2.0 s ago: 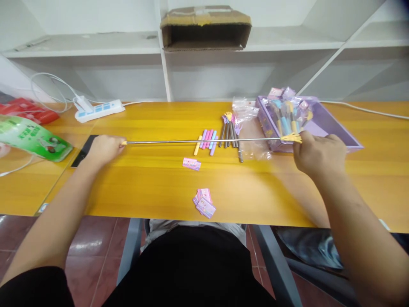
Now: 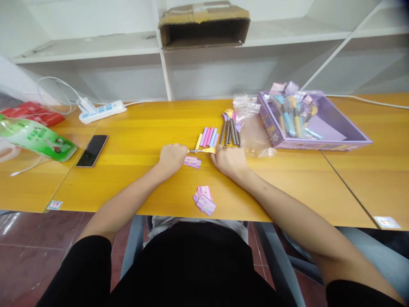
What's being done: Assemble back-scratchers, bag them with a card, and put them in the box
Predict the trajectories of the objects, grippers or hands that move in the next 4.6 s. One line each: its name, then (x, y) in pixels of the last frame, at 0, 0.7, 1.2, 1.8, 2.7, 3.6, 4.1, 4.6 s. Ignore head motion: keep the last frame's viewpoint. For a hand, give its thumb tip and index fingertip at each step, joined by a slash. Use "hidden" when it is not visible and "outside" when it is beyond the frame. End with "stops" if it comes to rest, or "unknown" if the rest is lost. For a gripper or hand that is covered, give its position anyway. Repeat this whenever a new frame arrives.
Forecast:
yellow telescopic back-scratcher: (197, 151) (196, 151) (197, 148) (215, 138) (218, 146) (193, 156) (181, 134) (174, 133)
left hand: (180, 151)/(181, 155) (181, 154)/(181, 157) (179, 153)/(180, 156) (140, 148)/(141, 151) (135, 148)/(134, 152) (177, 158)/(178, 162) (172, 144)/(176, 144) (171, 142)/(169, 139)
right hand: (214, 151)/(220, 153) (214, 153)/(219, 152) (216, 148)/(220, 148) (296, 138)/(299, 137) (304, 150)/(310, 151) (210, 155)/(215, 158) (244, 128)/(250, 129) (250, 136)/(258, 130)

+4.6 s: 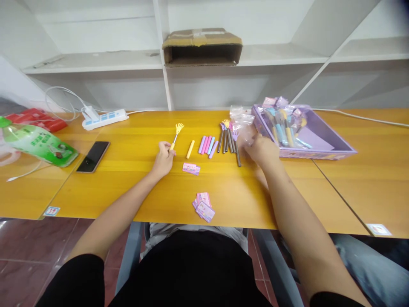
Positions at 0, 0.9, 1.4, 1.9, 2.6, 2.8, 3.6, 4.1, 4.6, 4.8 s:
yellow telescopic back-scratcher: (174, 141) (190, 145) (197, 145) (223, 142) (201, 164) (203, 161) (203, 161) (203, 162) (199, 164) (193, 158)
clear plastic bag: (247, 136) (193, 147) (186, 151) (181, 151) (149, 139) (147, 138) (150, 138) (154, 139) (164, 139) (160, 140)
left hand: (172, 150)/(169, 147) (195, 164)/(195, 160) (197, 165)/(193, 167) (194, 161)/(193, 163) (160, 135)/(160, 142) (155, 133)/(155, 140) (158, 133)/(156, 141) (162, 134)/(161, 142) (187, 155)/(182, 153) (178, 146)/(173, 147)
right hand: (246, 145)/(253, 140) (205, 159)/(199, 153) (204, 157)/(201, 151) (219, 143)/(216, 145) (203, 166)/(205, 175) (206, 163)/(205, 172) (206, 163)/(203, 172) (207, 164)/(204, 172) (203, 167)/(198, 164) (204, 167)/(199, 162)

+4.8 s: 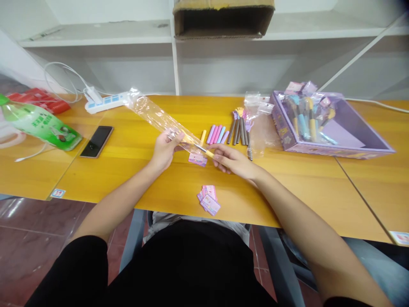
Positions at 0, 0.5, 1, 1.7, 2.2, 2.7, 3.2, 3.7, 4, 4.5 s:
yellow telescopic back-scratcher: (200, 148) (185, 138) (183, 138) (181, 135) (185, 136) (190, 138) (191, 138) (191, 185) (189, 206) (188, 211)
clear plastic bag: (166, 125) (169, 128) (179, 133) (178, 134) (183, 133) (187, 131) (188, 132) (191, 179) (188, 200) (189, 204)
left hand: (186, 133)/(180, 134) (182, 131)/(177, 133) (200, 150)/(196, 149) (196, 143)/(192, 146) (207, 162)/(201, 152) (208, 168)/(201, 154) (208, 169)/(204, 156) (187, 140)/(184, 141) (187, 163)/(184, 161) (183, 163)/(182, 167)
right hand: (212, 158)/(207, 151) (210, 161)/(210, 160) (203, 170)/(213, 166) (208, 168)/(206, 161) (207, 160)/(209, 161) (205, 161)/(205, 154) (205, 162)/(207, 161) (198, 218)/(201, 222) (198, 245)/(196, 247) (207, 226)/(212, 228)

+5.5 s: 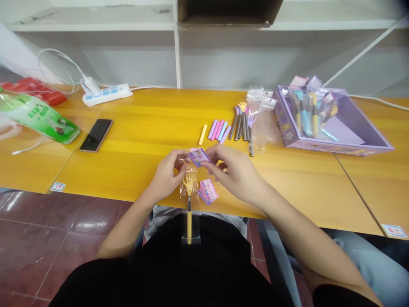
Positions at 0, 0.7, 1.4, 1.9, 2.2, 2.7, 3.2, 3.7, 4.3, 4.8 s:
yellow telescopic back-scratcher: (190, 206) (197, 204) (196, 203) (196, 203) (196, 202) (196, 202) (196, 202) (194, 203) (195, 204) (197, 176)
clear plastic bag: (190, 200) (197, 198) (196, 195) (196, 195) (196, 195) (196, 195) (196, 195) (195, 197) (196, 198) (190, 167)
purple and pink label card: (198, 157) (196, 149) (195, 157) (195, 158) (195, 160) (195, 163) (195, 163) (196, 164) (195, 163) (167, 137)
left hand: (186, 166)/(188, 156) (191, 170)/(189, 153) (191, 171)/(189, 153) (190, 171)/(189, 153) (189, 171)/(189, 152) (190, 172)/(189, 153) (191, 171)/(189, 150) (190, 166)/(189, 161) (193, 173)/(188, 153) (173, 155)/(163, 141)
right hand: (203, 163)/(205, 164) (198, 156)/(199, 146) (203, 156)/(192, 149) (203, 157)/(193, 152) (202, 160)/(192, 154) (203, 158)/(197, 156) (202, 161)/(201, 161) (193, 167)/(192, 163) (192, 169)/(196, 168) (200, 196)/(201, 189)

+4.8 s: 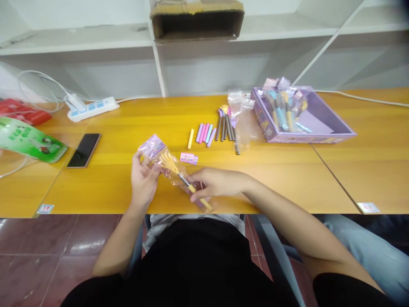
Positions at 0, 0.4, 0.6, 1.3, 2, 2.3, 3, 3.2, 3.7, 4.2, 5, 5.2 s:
yellow telescopic back-scratcher: (185, 181) (292, 86) (291, 96) (285, 107) stops
clear plastic bag: (178, 173) (286, 78) (288, 89) (284, 104) stops
purple and pink label card: (152, 148) (272, 53) (282, 71) (274, 84) stops
yellow handle sleeve: (190, 139) (190, 139) (190, 139) (190, 139) (187, 136) (185, 137) (195, 186) (198, 191) (198, 193) (195, 186) stops
metal rod with yellow claw: (227, 122) (227, 122) (227, 122) (227, 122) (229, 118) (234, 115) (262, 171) (242, 187) (233, 190) (252, 183) stops
left hand: (161, 164)/(151, 151) (164, 167)/(165, 175) (161, 170)/(159, 188) (183, 156)/(178, 159) (184, 146)/(179, 147) (180, 144)/(175, 150) (178, 190)/(168, 200) (183, 194)/(175, 203) (193, 199)/(193, 197) (189, 192)/(189, 191) stops
right hand: (192, 200)/(193, 193) (291, 100)/(300, 86) (294, 109)/(304, 96) (227, 129)/(231, 129) (228, 128)/(233, 128) (232, 126)/(233, 127) (238, 166)/(236, 167) (223, 181)/(218, 182) (212, 191)/(212, 185) (248, 172)/(233, 186) stops

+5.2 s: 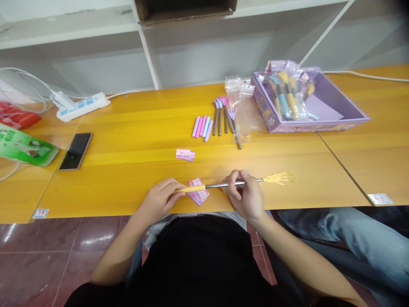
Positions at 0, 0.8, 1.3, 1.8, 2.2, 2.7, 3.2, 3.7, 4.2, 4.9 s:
yellow handle sleeve: (191, 188) (194, 192) (187, 186) (181, 189) (180, 190) (180, 190) (179, 189) (183, 191) (152, 181) (132, 187)
metal rod with yellow claw: (248, 182) (242, 186) (229, 177) (219, 184) (213, 192) (208, 193) (208, 186) (208, 189) (216, 179) (225, 185)
left hand: (183, 193)/(187, 190) (186, 196)/(188, 192) (184, 190)/(186, 190) (188, 194)/(186, 189) (185, 191)/(184, 187) (186, 193)/(185, 188) (181, 191)/(184, 189) (183, 196)/(184, 188) (149, 186)/(154, 181) (130, 189)/(135, 184)
right hand: (243, 167)/(231, 187) (235, 178)/(219, 187) (246, 165)/(232, 175) (234, 175)/(218, 184) (223, 188)/(206, 192) (213, 190)/(197, 191) (214, 186)/(203, 182) (220, 189)/(206, 182) (259, 180)/(249, 172) (296, 183)/(290, 177)

